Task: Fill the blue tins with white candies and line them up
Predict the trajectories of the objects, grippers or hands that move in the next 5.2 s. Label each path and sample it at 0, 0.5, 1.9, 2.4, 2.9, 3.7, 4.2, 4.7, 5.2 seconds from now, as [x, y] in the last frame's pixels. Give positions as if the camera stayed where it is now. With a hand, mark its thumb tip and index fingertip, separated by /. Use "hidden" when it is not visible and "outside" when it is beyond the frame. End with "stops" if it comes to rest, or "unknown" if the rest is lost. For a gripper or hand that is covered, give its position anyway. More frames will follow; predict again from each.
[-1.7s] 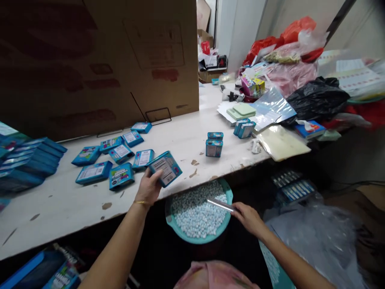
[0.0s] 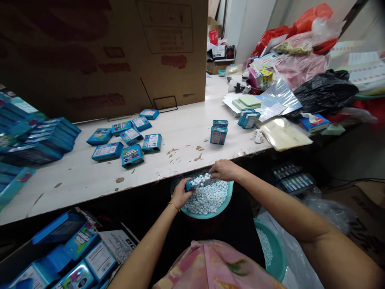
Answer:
narrow metal scoop: [203, 180] [212, 178] [206, 185] [206, 182] [207, 184] [208, 186] [203, 182] [207, 185] [211, 187]
left hand: [193, 190]/[193, 180] [192, 190]/[189, 179] [189, 192]/[186, 186] [195, 192]/[193, 181] [196, 191]/[195, 181] [191, 190]/[187, 184] [193, 191]/[192, 181] stops
right hand: [211, 178]/[210, 177] [222, 179]/[220, 176] [215, 186]/[213, 186] [216, 177]/[214, 178] unknown

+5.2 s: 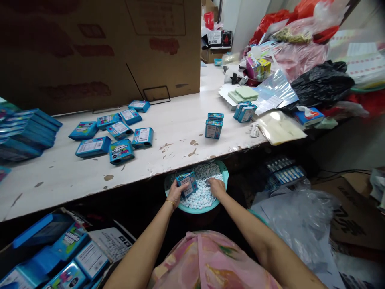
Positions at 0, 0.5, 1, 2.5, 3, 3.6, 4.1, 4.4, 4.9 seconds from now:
narrow metal scoop: [206, 182] [203, 177] [201, 172] [200, 178] [207, 168] [190, 163] [178, 166] [182, 164] [178, 160]
blue candy tin: [188, 184] [179, 183] [180, 180] [185, 182] [186, 183] [192, 176] [190, 180] [191, 179] [190, 169]
left hand: [189, 183]/[186, 179] [181, 188]/[177, 179] [184, 187]/[180, 176] [188, 188]/[185, 178] [188, 189]/[183, 179] [197, 183]/[193, 173] [195, 185]/[191, 175] [194, 185]/[191, 175] [190, 173]/[188, 158]
right hand: [213, 184]/[208, 183] [216, 176]/[211, 176] [214, 169]/[209, 171] [213, 175]/[207, 176] [222, 166]/[216, 165] [199, 170]/[199, 166] [190, 173]/[190, 170] [192, 171]/[192, 168] [195, 171]/[189, 160]

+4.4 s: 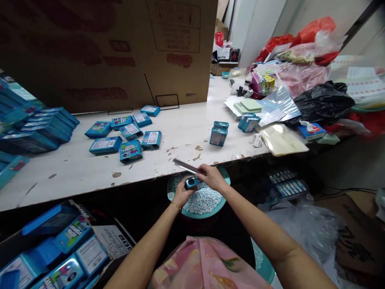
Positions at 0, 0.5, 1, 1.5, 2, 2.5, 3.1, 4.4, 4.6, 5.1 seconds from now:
narrow metal scoop: [187, 166] [184, 163] [219, 135] [192, 164] [191, 183] [220, 188] [204, 179] [217, 174] [209, 182] [206, 179]
blue candy tin: [192, 183] [194, 172] [220, 143] stops
blue candy tin: [152, 140] [152, 140] [151, 135] [187, 175] [188, 189] [183, 192] [179, 188] [189, 186] [195, 186] [184, 187]
left hand: [197, 188]/[194, 178] [195, 175]/[193, 161] [165, 143]/[160, 135] [183, 178]/[185, 171] [181, 184]/[185, 184] [185, 191]/[182, 187] [182, 191]/[179, 184] [191, 186]/[189, 182] [197, 187]/[195, 182] [186, 191]/[184, 183]
right hand: [196, 174]/[196, 171] [199, 174]/[194, 163] [227, 144]/[224, 136] [204, 177]/[201, 167] [198, 198]/[197, 187] [231, 189]/[226, 191] [215, 182]/[212, 182] [223, 179]/[220, 180] [215, 183]/[211, 183] [217, 180]/[213, 180]

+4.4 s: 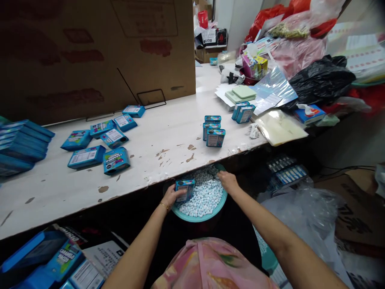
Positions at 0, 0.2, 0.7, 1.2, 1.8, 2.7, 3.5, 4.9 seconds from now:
narrow metal scoop: [214, 173] [207, 182] [203, 180] [199, 185] [216, 186] [198, 185] [213, 189] [200, 182]
blue candy tin: [185, 190] [191, 190] [179, 193] [185, 191] [180, 198] [183, 191] [181, 197] [182, 194]
left hand: [187, 191]/[185, 186] [193, 192]/[191, 185] [182, 198]/[179, 189] [190, 196]/[188, 185] [182, 195]/[180, 189] [188, 195]/[185, 185] [183, 195]/[181, 189] [185, 201]/[183, 190]
right hand: [222, 178]/[218, 178] [214, 183]/[209, 183] [214, 181]/[210, 181] [211, 179]/[207, 181] [226, 185]/[221, 185] [212, 180]/[206, 181] [223, 188]/[218, 188] [211, 179]/[210, 180]

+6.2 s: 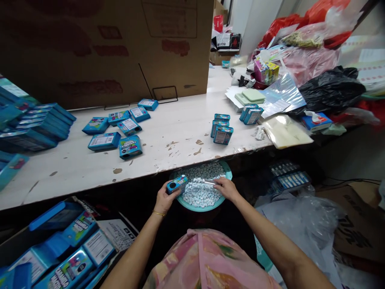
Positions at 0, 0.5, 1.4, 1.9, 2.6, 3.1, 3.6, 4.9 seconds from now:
narrow metal scoop: [205, 182] [200, 177] [218, 139] [215, 164] [218, 181] [204, 176] [205, 177] [209, 170]
blue candy tin: [177, 185] [185, 183] [220, 145] [222, 141] stops
blue candy tin: [130, 146] [130, 146] [130, 146] [134, 146] [182, 185] [180, 186] [191, 184] [191, 183]
left hand: [181, 190]/[176, 182] [190, 188]/[187, 178] [178, 156]/[170, 146] [146, 156]/[141, 143] [178, 192]/[178, 182] [178, 187]/[176, 180] [193, 188]/[193, 178] [191, 176]/[192, 175]
right hand: [214, 186]/[211, 181] [210, 180]/[211, 178] [227, 145]/[225, 138] [225, 170]/[221, 162] [220, 185]/[220, 184] [213, 181]/[210, 177] [215, 178]/[213, 175] [210, 169]/[206, 168]

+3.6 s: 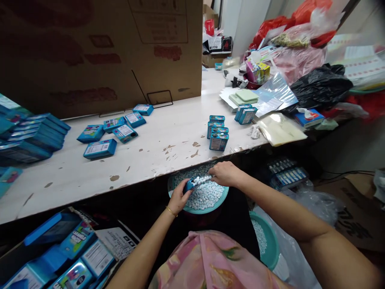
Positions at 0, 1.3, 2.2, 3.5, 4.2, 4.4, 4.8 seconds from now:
narrow metal scoop: [203, 179] [207, 172] [209, 180] [197, 176] [205, 182] [204, 181] [201, 175]
left hand: [191, 191]/[191, 180] [189, 178]/[190, 177] unknown
right hand: [212, 179]/[210, 176] [208, 170]/[204, 170] [214, 182]/[210, 182] [203, 170]/[202, 169] [212, 182]/[207, 181] [212, 181]/[209, 180] [215, 172]/[209, 173]

